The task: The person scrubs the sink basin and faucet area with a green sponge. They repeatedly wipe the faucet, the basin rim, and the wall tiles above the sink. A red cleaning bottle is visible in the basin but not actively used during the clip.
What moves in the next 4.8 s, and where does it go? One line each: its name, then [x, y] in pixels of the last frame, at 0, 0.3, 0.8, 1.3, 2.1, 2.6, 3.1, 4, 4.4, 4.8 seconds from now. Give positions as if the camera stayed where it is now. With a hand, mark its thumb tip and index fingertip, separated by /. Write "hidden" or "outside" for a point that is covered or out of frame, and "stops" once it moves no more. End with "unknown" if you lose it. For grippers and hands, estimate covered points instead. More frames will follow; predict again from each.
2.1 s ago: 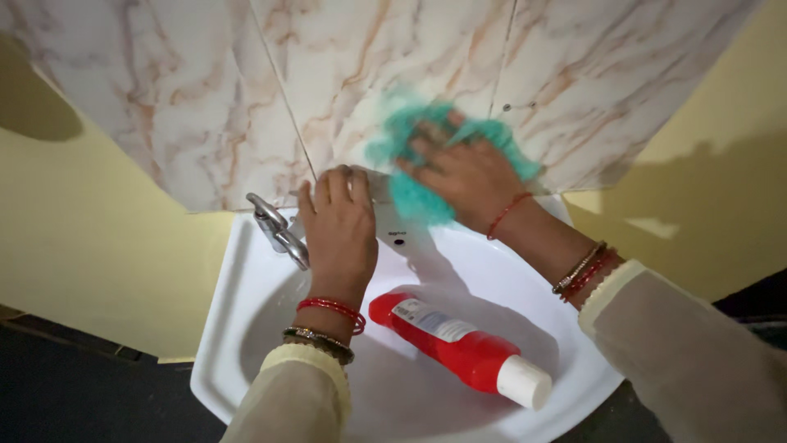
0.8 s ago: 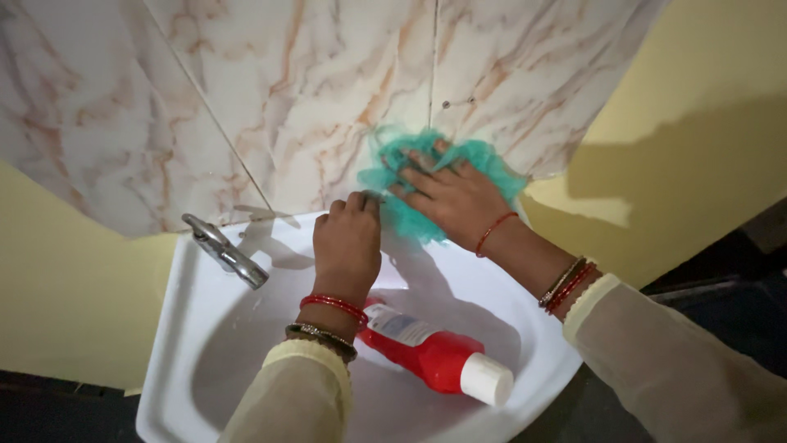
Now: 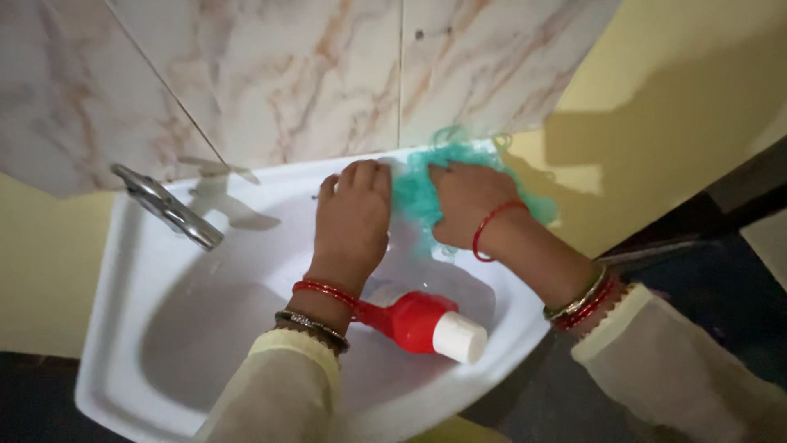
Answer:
green mesh sponge: [445, 191] [463, 188] [474, 203] [474, 192] [478, 206] [474, 191] [447, 205] [402, 207] [388, 198] [360, 203]
left hand: [372, 216]/[381, 170] [392, 213]/[412, 167] [393, 213]/[409, 171] [397, 215]/[411, 169] [396, 221]/[410, 172] [399, 224]/[414, 170] [362, 218]/[376, 171] [298, 243]/[296, 195] [291, 239]/[289, 193] [280, 232]/[283, 215]
right hand: [449, 227]/[434, 175] [465, 221]/[453, 188] [465, 233]/[457, 171] [460, 231]/[453, 167] [464, 242]/[456, 172] [455, 230]/[453, 163] [451, 233]/[416, 178] [396, 228]/[364, 189] [377, 229]/[345, 193] [357, 239]/[321, 203]

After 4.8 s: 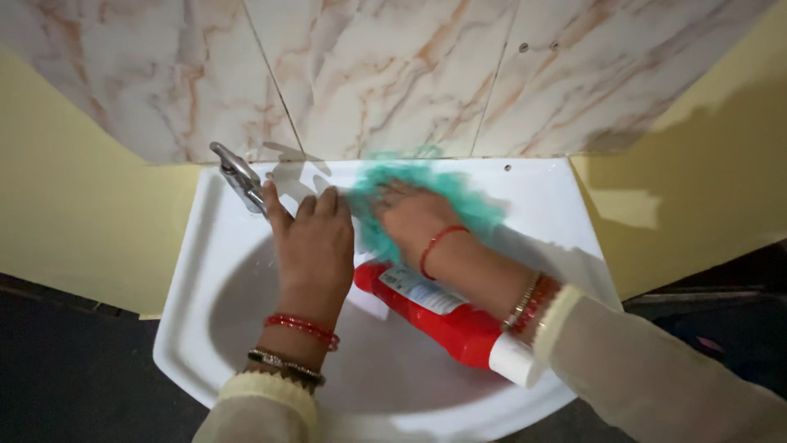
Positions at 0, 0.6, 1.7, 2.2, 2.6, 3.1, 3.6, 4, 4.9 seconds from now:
green mesh sponge: [412, 203] [395, 201] [430, 206] [435, 189] [435, 203] [452, 196] [448, 186] [448, 190] [480, 198]
left hand: [333, 224]/[337, 208] [323, 221]/[329, 211] [326, 212]/[331, 198] [330, 202]/[329, 200] [332, 201]/[333, 195] [333, 203]/[332, 197] [336, 219]/[340, 200] [364, 202]/[371, 166] [395, 188]/[403, 161]
right hand: [405, 239]/[373, 199] [398, 243]/[368, 207] [404, 219]/[384, 188] [419, 208]/[391, 173] [428, 232]/[392, 183] [432, 213]/[401, 173] [433, 208]/[404, 167] [441, 226]/[417, 167] [470, 220]/[461, 166]

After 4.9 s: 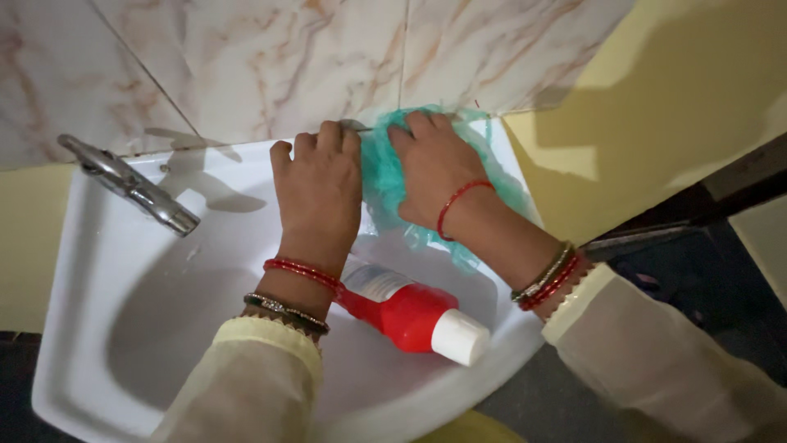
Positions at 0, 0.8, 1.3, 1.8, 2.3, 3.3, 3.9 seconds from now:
green mesh sponge: [424, 170] [414, 172] [347, 173] [314, 172] stops
left hand: [338, 169]/[343, 139] [317, 189]/[320, 141] [268, 204]/[262, 164] [252, 218]/[249, 203] [232, 212]/[226, 205] [241, 250]/[194, 197] [243, 249]/[198, 207]
right hand: [418, 193]/[402, 139] [400, 199]/[383, 149] [337, 197]/[296, 154] [308, 193]/[267, 160] [308, 192]/[260, 160] [275, 185]/[250, 172] [299, 198]/[263, 189]

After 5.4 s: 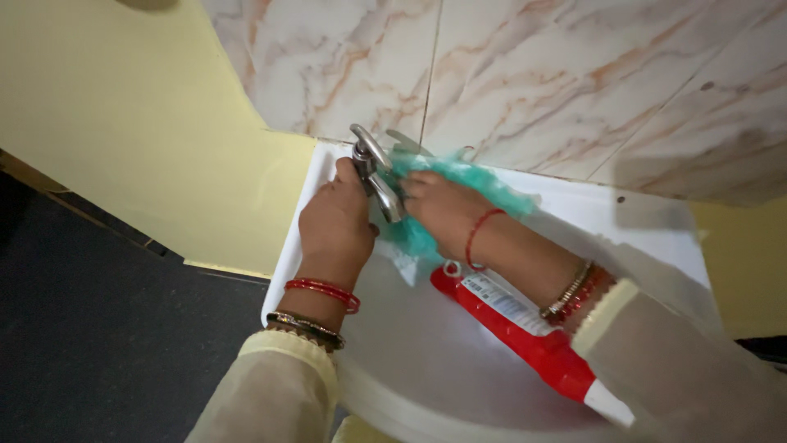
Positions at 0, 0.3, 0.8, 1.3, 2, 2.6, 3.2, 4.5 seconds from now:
left hand: [372, 230]/[350, 183] [370, 230]/[349, 182] [371, 226]/[350, 179] [369, 227]/[348, 181] [371, 229]/[348, 184] [370, 228]/[348, 184] [368, 226]/[350, 185] [359, 218]/[350, 183]

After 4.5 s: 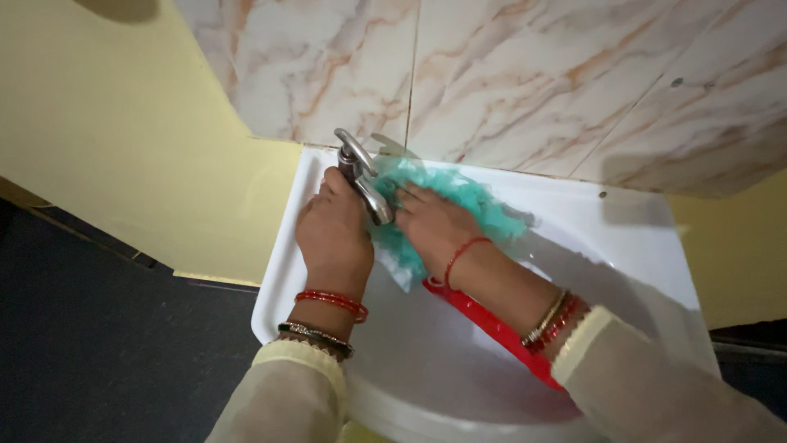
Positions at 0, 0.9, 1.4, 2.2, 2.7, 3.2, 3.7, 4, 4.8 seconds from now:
green mesh sponge: [437, 215] [433, 207] [440, 206] [399, 234] [428, 243] [367, 185] [375, 197] [410, 220] [417, 205]
left hand: [347, 223]/[338, 189] [346, 215]/[337, 190] [344, 212]/[337, 184] [350, 225]/[341, 194] [342, 228]/[340, 192] [298, 138]/[303, 109] [316, 146]/[322, 117] [323, 163]/[328, 134] [412, 217]/[357, 134]
right hand: [425, 240]/[401, 216] [429, 239]/[401, 213] [438, 244]/[396, 208] [415, 233]/[374, 192] [433, 243]/[406, 213] [369, 187]/[322, 143] [388, 180]/[352, 140] [425, 197]/[405, 174] [392, 164]/[404, 144]

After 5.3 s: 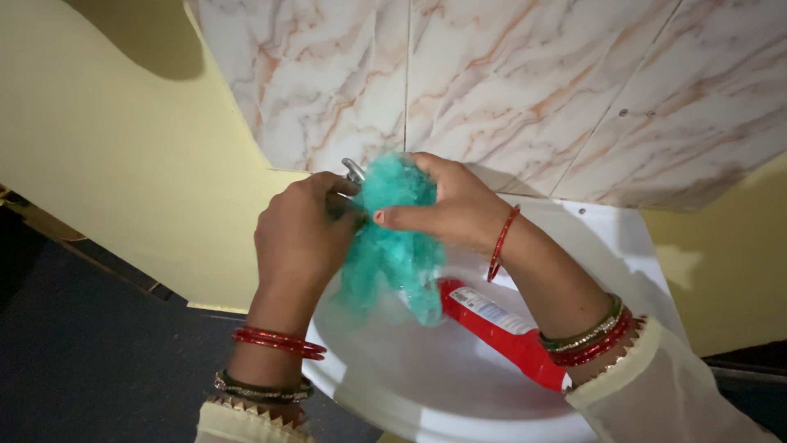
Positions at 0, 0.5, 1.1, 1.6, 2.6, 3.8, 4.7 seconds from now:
green mesh sponge: [393, 228] [382, 210] [315, 186] [304, 197] [303, 205] stops
left hand: [357, 216]/[350, 194] [414, 250]/[362, 162] [300, 216]/[285, 168] [318, 196]/[319, 193] [321, 213]/[322, 210] stops
right hand: [383, 214]/[380, 176] [371, 185]/[372, 173] [344, 171]/[334, 149] [339, 168]/[330, 146] [341, 168]/[333, 146] stops

